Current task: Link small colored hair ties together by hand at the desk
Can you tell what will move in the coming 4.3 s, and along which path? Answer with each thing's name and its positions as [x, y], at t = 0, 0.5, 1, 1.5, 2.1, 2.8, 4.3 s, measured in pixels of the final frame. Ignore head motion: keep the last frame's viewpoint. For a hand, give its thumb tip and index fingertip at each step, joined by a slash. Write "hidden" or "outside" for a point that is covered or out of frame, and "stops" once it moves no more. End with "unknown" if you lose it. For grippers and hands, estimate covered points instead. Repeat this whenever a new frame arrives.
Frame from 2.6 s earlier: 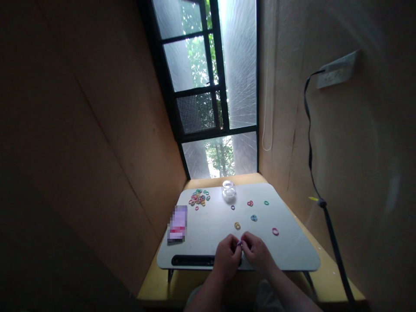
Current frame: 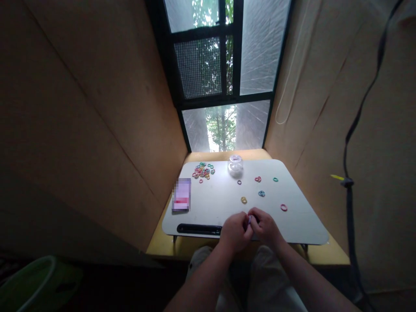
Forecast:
left hand: [249, 224]/[248, 226] [250, 225]/[248, 227] [251, 224]/[249, 228] [252, 225]/[250, 227] [252, 215]/[249, 217] [248, 213]/[245, 215] [246, 212]/[245, 214]

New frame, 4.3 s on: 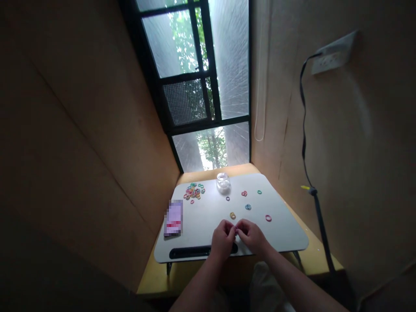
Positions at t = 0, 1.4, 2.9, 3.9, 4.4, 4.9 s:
purple hair tie: [235, 229] [236, 231] [234, 231] [235, 227] [229, 201] [228, 202]
right hand: [237, 230]/[238, 232] [237, 230]/[239, 236] [237, 230]/[240, 236] [239, 226]/[239, 232] [230, 200]/[230, 205] [228, 198]/[231, 201]

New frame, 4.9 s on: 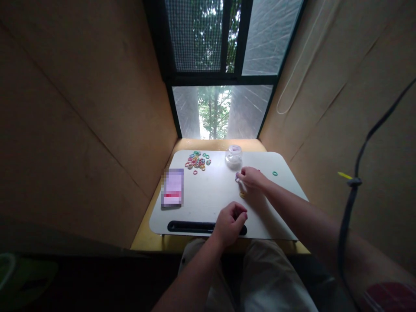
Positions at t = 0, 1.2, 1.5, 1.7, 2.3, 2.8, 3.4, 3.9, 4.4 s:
small pink hair tie: [195, 172] [195, 172] [198, 178] [202, 183] [210, 197] [255, 255] [255, 281] [243, 212] [245, 216]
left hand: [245, 214]/[246, 213] [220, 196]/[219, 190] [213, 185]/[206, 176] [209, 180]/[201, 172] [210, 201]/[212, 201] [252, 251]/[250, 248] [253, 284]/[251, 278] [241, 213]/[242, 211] [242, 218]/[242, 216]
right hand: [238, 175]/[242, 178] [256, 210]/[252, 207] [256, 211]/[252, 207] [256, 209]/[252, 207] [260, 211]/[255, 209] [257, 257]/[256, 257] [255, 286]/[256, 288] [246, 210]/[247, 213] [247, 214]/[247, 217]

